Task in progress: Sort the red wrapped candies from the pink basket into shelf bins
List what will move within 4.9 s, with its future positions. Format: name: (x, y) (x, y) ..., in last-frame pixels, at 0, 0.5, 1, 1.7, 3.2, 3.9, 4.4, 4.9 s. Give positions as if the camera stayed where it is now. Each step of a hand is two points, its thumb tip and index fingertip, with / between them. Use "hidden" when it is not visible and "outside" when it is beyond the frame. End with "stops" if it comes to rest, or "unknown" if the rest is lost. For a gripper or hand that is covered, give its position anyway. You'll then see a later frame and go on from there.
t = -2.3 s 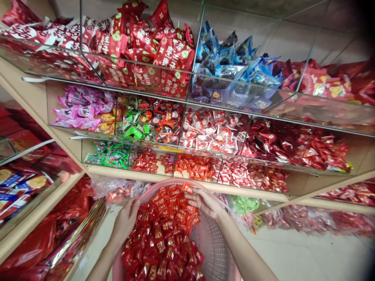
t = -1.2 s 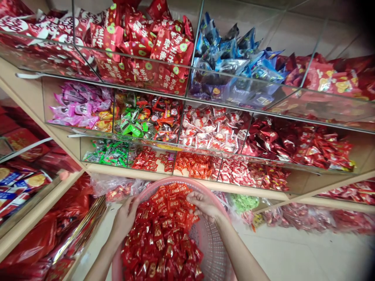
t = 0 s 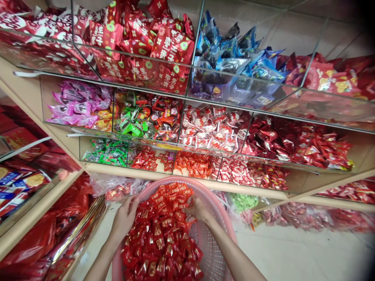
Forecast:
right hand: (180, 211)/(189, 203) (181, 211)/(190, 203) (200, 173)/(201, 173) (206, 167)/(201, 164) (186, 200)/(187, 199) (185, 197)/(188, 197) (179, 204)/(179, 198) (185, 204)/(182, 203)

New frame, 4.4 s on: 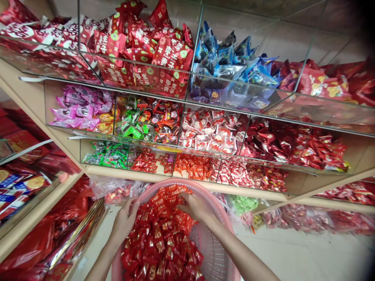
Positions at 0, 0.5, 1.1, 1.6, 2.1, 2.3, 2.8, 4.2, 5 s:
right hand: (179, 206)/(180, 200) (185, 206)/(182, 206) (181, 210)/(176, 208) (179, 208)/(176, 204) (195, 171)/(193, 170) (198, 168)/(192, 167) (195, 166)/(191, 166) (173, 210)/(174, 203) (200, 168)/(199, 166)

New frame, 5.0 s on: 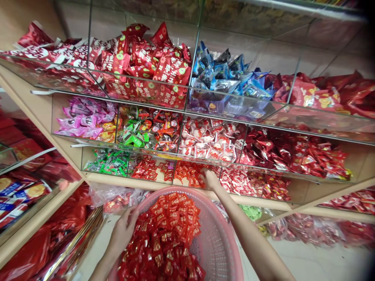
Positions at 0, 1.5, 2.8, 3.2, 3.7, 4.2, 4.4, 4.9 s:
orange-red wrapped candy: (202, 176) (187, 186) hidden hidden hidden hidden hidden hidden
orange-red wrapped candy: hidden hidden hidden hidden hidden (196, 174) (194, 177) (188, 192)
right hand: (201, 175)/(200, 173) (184, 190)/(184, 178) unknown

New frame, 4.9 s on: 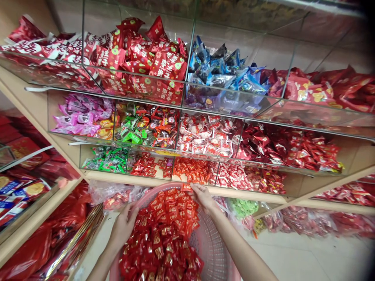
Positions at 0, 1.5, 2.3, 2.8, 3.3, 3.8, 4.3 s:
orange-red wrapped candy: (187, 187) (197, 206) hidden hidden hidden hidden hidden
orange-red wrapped candy: hidden hidden hidden hidden (194, 177) (192, 182) (195, 194)
right hand: (190, 185)/(192, 190) (200, 202)/(202, 210) (194, 201)/(197, 207) (196, 177)/(197, 175) (194, 176)/(195, 174) (189, 183)/(190, 182) (195, 196)/(194, 192)

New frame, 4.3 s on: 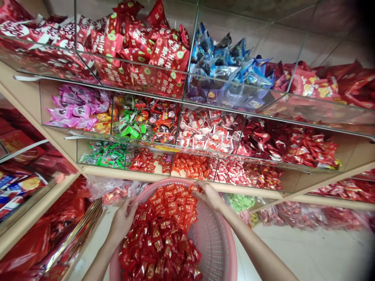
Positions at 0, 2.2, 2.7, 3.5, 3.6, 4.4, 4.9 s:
orange-red wrapped candy: hidden hidden hidden hidden hidden (189, 180) (184, 198)
left hand: (137, 204)/(137, 199) (137, 204)/(137, 199) (137, 204)/(136, 199) (136, 203)/(136, 199) (137, 203)/(136, 199) (137, 203)/(136, 199) (151, 207)/(153, 198)
right hand: (194, 191)/(193, 188) (201, 201)/(196, 207) unknown

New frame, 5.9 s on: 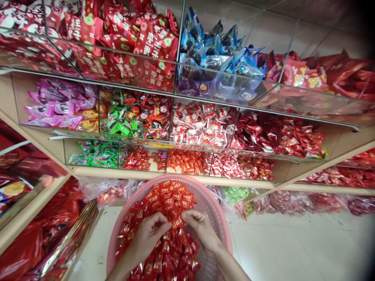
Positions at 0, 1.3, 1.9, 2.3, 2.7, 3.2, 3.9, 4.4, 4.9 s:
orange-red wrapped candy: hidden hidden hidden hidden hidden hidden (189, 175) (191, 187) hidden
left hand: (170, 223)/(167, 230) (135, 201)/(136, 197) (136, 202)/(137, 198) stops
right hand: (184, 215)/(182, 221) (200, 194)/(198, 196) (198, 190)/(193, 192) (200, 179)/(199, 179) (198, 166)/(196, 166) (196, 169)/(197, 167) (188, 179)/(188, 175) (189, 190)/(189, 185) unknown

